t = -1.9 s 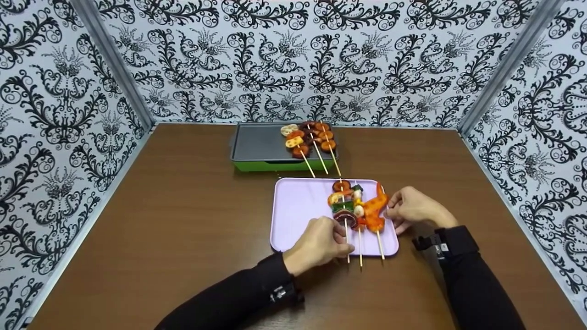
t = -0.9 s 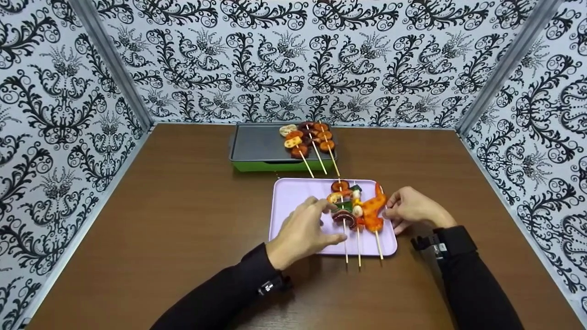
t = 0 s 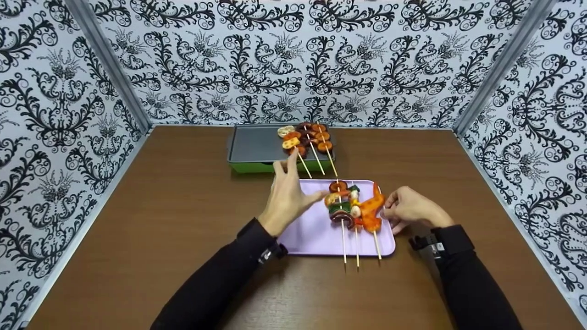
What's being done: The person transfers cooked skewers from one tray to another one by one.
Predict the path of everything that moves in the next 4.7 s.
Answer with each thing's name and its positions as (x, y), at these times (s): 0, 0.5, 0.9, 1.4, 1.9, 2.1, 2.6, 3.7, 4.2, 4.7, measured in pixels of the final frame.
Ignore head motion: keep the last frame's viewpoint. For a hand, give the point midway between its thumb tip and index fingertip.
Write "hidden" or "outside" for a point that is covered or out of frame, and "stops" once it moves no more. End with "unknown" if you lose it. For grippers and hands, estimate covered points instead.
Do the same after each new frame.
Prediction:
lotus root and vegetable slice skewer: (295, 148) (295, 148) (295, 148) (296, 147) (296, 147) (296, 147) (293, 147) (287, 150) (287, 156) (288, 168)
left hand: (314, 173) (301, 157) (299, 157) (307, 169) (306, 171) (305, 171) (303, 171) (294, 176) (293, 184) (292, 199)

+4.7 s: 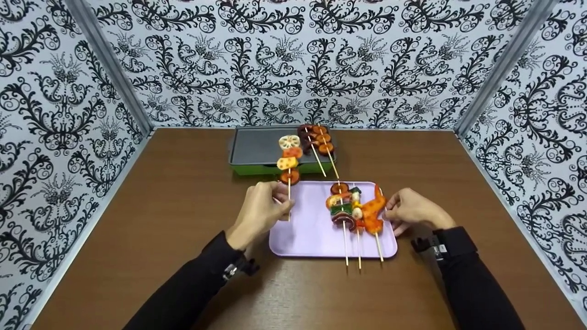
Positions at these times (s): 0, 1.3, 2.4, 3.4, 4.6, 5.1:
lotus root and vegetable slice skewer: (289, 171) (303, 206) (322, 217) stops
left hand: (294, 202) (301, 239) (325, 251) (328, 252) (316, 194) (317, 169)

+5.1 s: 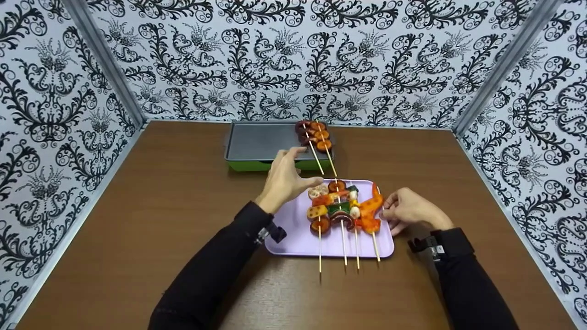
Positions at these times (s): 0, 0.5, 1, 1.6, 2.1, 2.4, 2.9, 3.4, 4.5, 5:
dark red sausage skewer: (309, 140) (309, 140) (310, 140) (308, 139) (307, 140) (306, 136) (301, 136) (298, 140) (290, 167) (292, 180)
left hand: (315, 166) (319, 159) (321, 164) (315, 173) (312, 172) (310, 171) (303, 171) (298, 180) (286, 210) (287, 226)

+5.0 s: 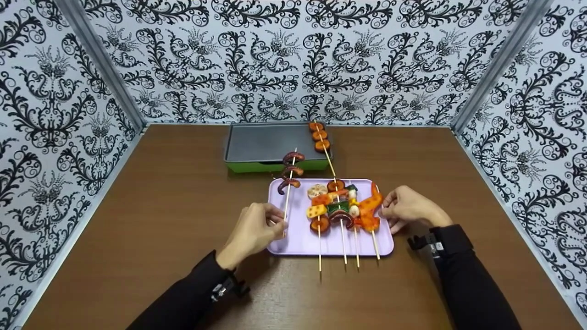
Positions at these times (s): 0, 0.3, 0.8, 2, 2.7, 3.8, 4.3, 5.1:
dark red sausage skewer: (290, 181) (290, 187) (293, 200) (302, 208) stops
left hand: (286, 226) (287, 234) (290, 248) (304, 253) (306, 251) (300, 214) (311, 191) (326, 166)

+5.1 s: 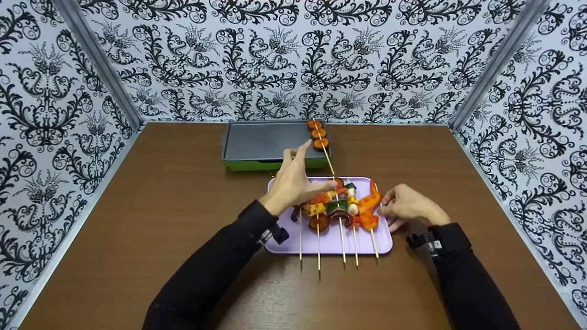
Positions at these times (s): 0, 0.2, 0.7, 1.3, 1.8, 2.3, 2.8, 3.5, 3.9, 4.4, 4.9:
skewer with three orange-brown rounds: (322, 144) (322, 144) (322, 144) (322, 144) (320, 143) (319, 143) (318, 144) (316, 144) (311, 144) (304, 144) (291, 149)
left hand: (325, 164) (327, 159) (330, 152) (330, 156) (330, 166) (325, 168) (324, 168) (319, 168) (313, 169) (306, 171) (293, 178)

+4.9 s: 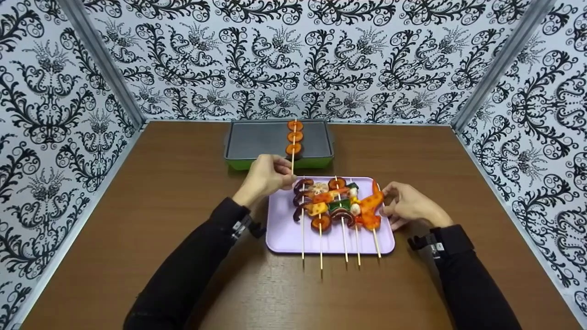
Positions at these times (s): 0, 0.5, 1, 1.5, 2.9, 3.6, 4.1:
skewer with three orange-brown rounds: (293, 148) (275, 161) (270, 175) (272, 186) (278, 209) (280, 213) (281, 214)
left hand: (295, 177) (276, 193) (270, 207) (270, 220) (275, 243) (277, 248) (280, 248)

